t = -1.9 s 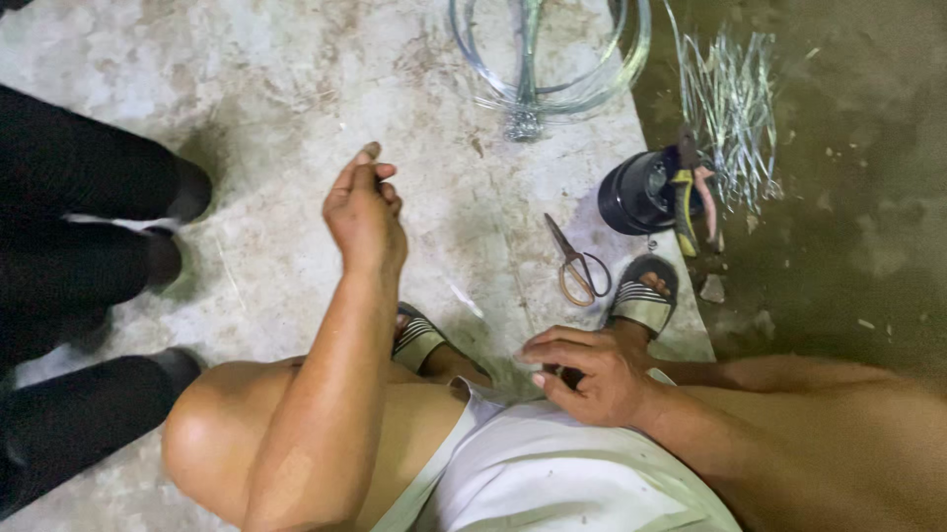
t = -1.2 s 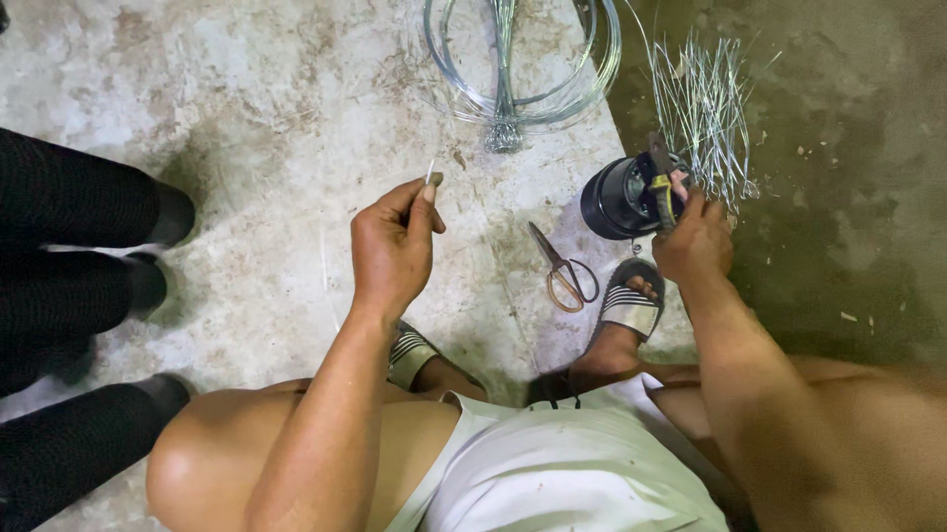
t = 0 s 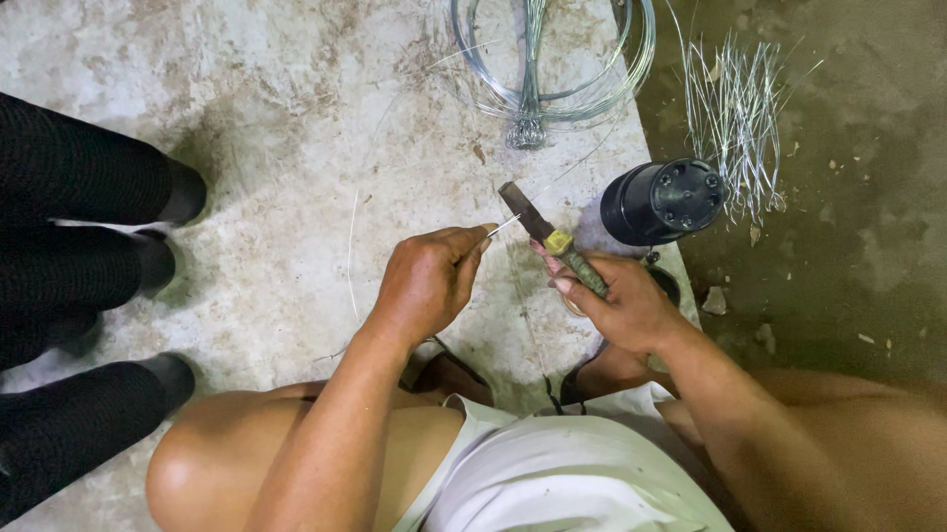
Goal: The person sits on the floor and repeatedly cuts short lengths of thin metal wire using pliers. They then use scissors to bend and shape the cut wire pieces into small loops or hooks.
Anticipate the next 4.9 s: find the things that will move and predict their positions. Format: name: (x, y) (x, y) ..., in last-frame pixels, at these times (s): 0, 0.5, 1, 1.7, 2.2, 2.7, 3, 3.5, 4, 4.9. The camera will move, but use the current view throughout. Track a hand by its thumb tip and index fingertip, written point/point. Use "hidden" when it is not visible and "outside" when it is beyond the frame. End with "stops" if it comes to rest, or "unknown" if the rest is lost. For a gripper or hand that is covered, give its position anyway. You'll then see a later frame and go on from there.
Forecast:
pliers with yellow and pink handles: (552, 239) (554, 244) (553, 275) (559, 267) (579, 248) (614, 221) (603, 223) (561, 286) (556, 295) (561, 297)
thin wire hanger with hook: (506, 223) (508, 225) (468, 201) (428, 235) (519, 272) (556, 281) (545, 272) (503, 217) (519, 229) (539, 223)
left hand: (483, 247)/(491, 232) (482, 248)/(491, 236) (447, 212)/(456, 198) (389, 185)/(400, 166) (470, 195)/(447, 187) (560, 317)/(542, 296) (540, 291)/(534, 293) (482, 254)/(482, 244) (495, 266)/(495, 263) (499, 269)/(512, 282)
right hand: (561, 287)/(559, 282) (563, 293)/(565, 299) (574, 301)/(545, 323) (560, 333)/(547, 295) (553, 317)/(547, 271) (565, 279)/(577, 246) (570, 273)/(576, 242) (565, 322)/(556, 304) (561, 331)/(545, 310) (562, 326)/(550, 299)

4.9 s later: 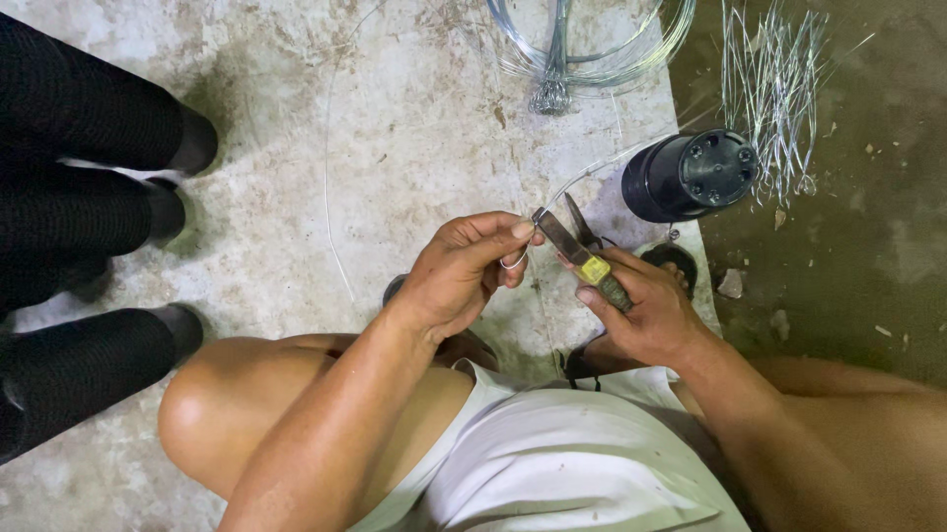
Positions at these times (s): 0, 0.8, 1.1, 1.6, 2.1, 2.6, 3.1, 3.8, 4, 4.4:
pliers with yellow and pink handles: (586, 263) (584, 248) (584, 248) (584, 249) (589, 253) (589, 253) (593, 254) (595, 255) (603, 232) (712, 161)
thin wire hanger with hook: (568, 185) (573, 160) (575, 161) (578, 158) (574, 167) (571, 168) (576, 166) (572, 168) (577, 157) (573, 166)
left hand: (522, 231)/(535, 245) (533, 212)/(525, 203) (532, 210)/(525, 213) (533, 212)/(526, 212) (529, 216)/(530, 208) (534, 216)/(540, 224) (538, 218)/(546, 229) (537, 221)/(545, 229) (540, 216)/(553, 217) (546, 221)/(560, 217)
right hand: (582, 295)/(571, 267) (586, 284)/(578, 256) (583, 294)/(574, 275) (584, 289)/(574, 259) (586, 292)/(576, 274) (588, 293)/(578, 266) (591, 298)/(579, 285) (593, 292)/(584, 274) (599, 273)/(590, 250) (685, 192)/(706, 195)

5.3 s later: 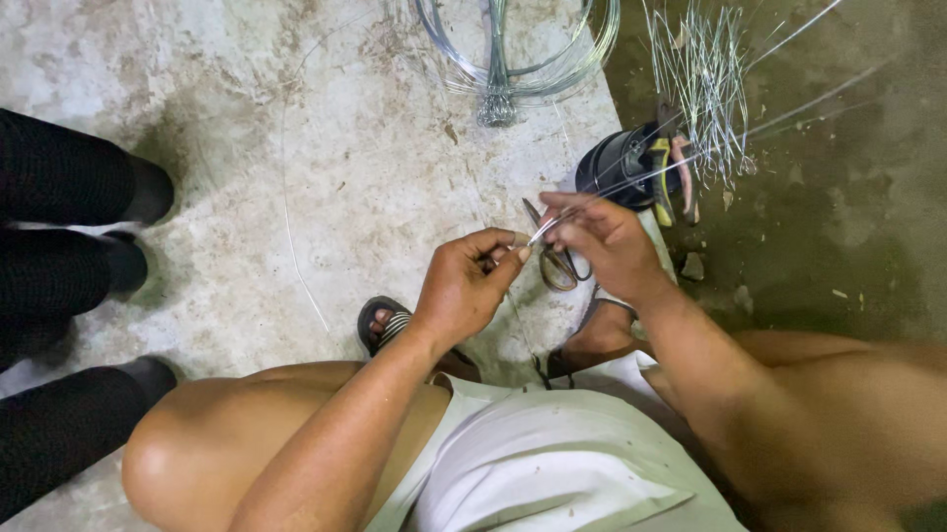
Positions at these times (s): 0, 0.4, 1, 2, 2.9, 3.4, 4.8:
thin wire hanger with hook: (574, 208) (592, 210) (627, 197) hidden hidden hidden hidden
thin two-strand wire hanger: hidden hidden hidden hidden hidden (481, 131) (532, 379)
left hand: (525, 255)/(530, 250) (541, 266)/(540, 262) (568, 282)/(563, 260) (532, 339)/(527, 315) (491, 324)/(503, 289) (474, 245)/(455, 226) (435, 213)/(442, 194)
right hand: (561, 231)/(552, 208) (571, 237)/(551, 252) (614, 205)/(601, 196) (584, 145)/(586, 137) (497, 100)/(500, 103) (474, 146)/(470, 139) (651, 204)/(645, 183)

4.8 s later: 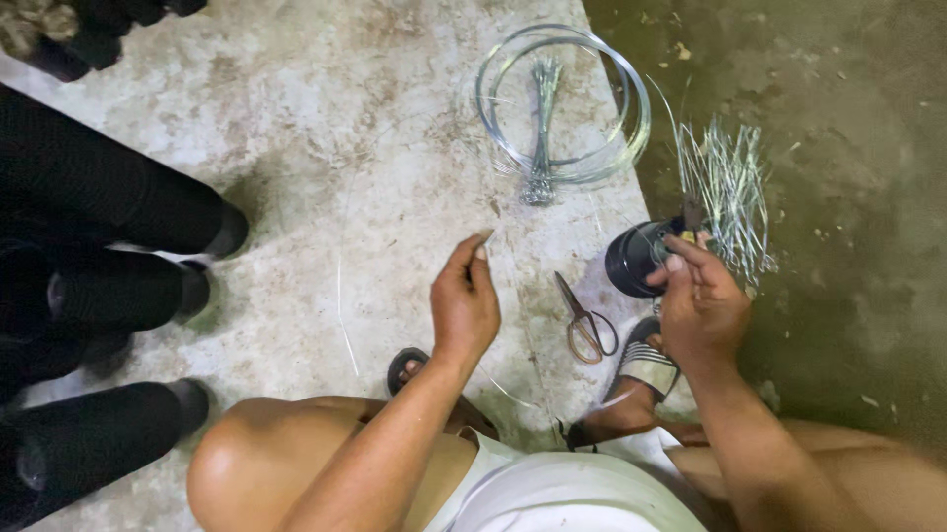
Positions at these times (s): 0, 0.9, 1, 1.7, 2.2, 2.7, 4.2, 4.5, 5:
thin two-strand wire hanger: (555, 414) (532, 395) (522, 401) (566, 282) (566, 275) (502, 327) (528, 299) (529, 301) (555, 261)
left hand: (482, 251)/(490, 236) (470, 230)/(484, 219) (489, 238)/(499, 226) (564, 289)/(569, 273) (559, 287)/(563, 280) (494, 242)/(510, 239) (393, 231)/(411, 238) (383, 232)/(402, 239) (438, 233)/(414, 211)
right hand: (673, 264)/(668, 246) (551, 346)/(530, 329) (538, 379)/(515, 374) (577, 276)/(589, 244) (574, 284)/(567, 253) (514, 345)/(510, 318) (639, 329)/(650, 314) (636, 330)/(651, 318) (608, 304)/(608, 304)

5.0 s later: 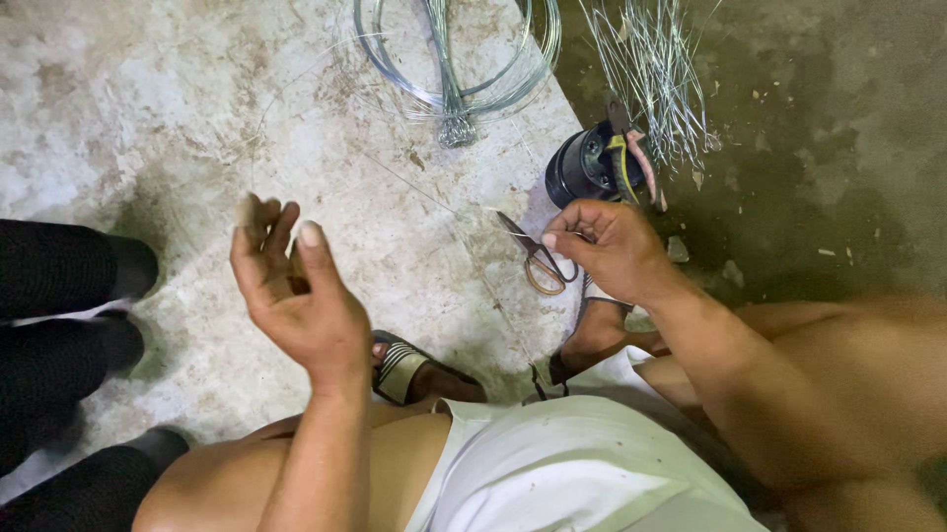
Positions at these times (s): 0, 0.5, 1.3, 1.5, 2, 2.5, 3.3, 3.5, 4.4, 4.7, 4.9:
thin two-strand wire hanger: (481, 211) (504, 260) (447, 247) (448, 247) (455, 233) (464, 241) (526, 291) (525, 295) (531, 281) (531, 289) (524, 264)
left hand: (310, 233)/(275, 215) (507, 268)/(500, 250) (502, 267)/(502, 265) (502, 266)/(501, 265) (506, 274)/(496, 278) (512, 280)/(506, 308) (522, 291)/(507, 315) (521, 292)/(515, 315) (526, 291)/(518, 311) (522, 288)/(526, 309) (510, 276)/(506, 275)
right hand: (549, 242)/(548, 242) (520, 264)/(520, 264) (530, 268)/(523, 273) (529, 267)/(528, 272) (524, 278)/(522, 279) (529, 296)/(529, 284) (538, 303)/(537, 295) (544, 308)/(541, 293) (540, 289)/(538, 288) (542, 299)/(543, 290) (541, 275)/(542, 269)

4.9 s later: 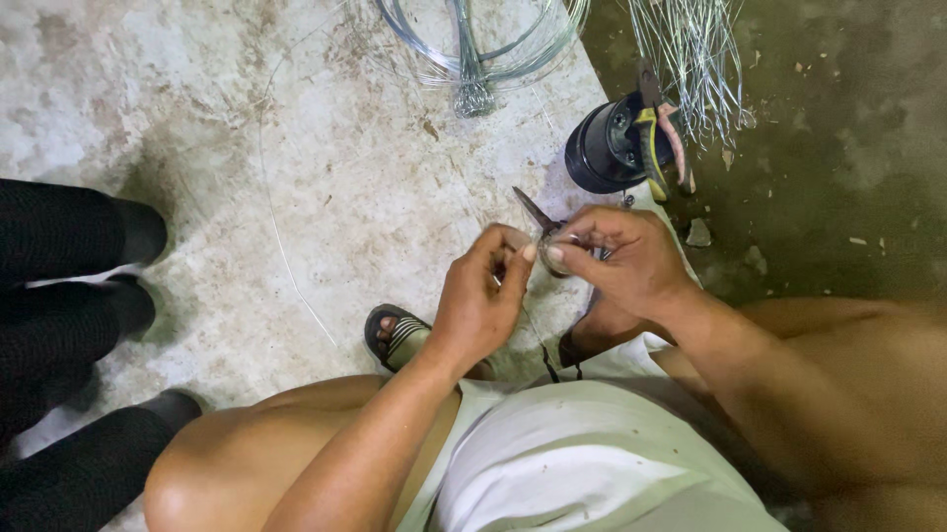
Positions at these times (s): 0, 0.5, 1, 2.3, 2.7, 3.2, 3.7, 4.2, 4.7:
thin two-strand wire hanger: (543, 244) (551, 231) (574, 268) (416, 166) (417, 162) (453, 180) (512, 209) (534, 212) (507, 220)
single thin wire strand: (552, 127) (552, 127) (552, 127) (552, 127) (524, 146) (517, 170) (703, 158) (529, 243) (484, 260)
left hand: (528, 255)/(524, 255) (538, 259)/(538, 231) (556, 288)/(561, 282) (419, 210)/(435, 181) (405, 204)/(418, 183) (435, 221)/(450, 204) (473, 251)/(490, 240) (531, 235)/(534, 204) (502, 234)/(506, 209)
right hand: (561, 256)/(562, 249) (572, 241)/(567, 248) (600, 252)/(612, 266) (536, 183)/(536, 145) (541, 165)/(537, 159) (590, 166)/(576, 144) (697, 91)/(699, 44) (572, 196)/(560, 185) (559, 220)/(556, 206)

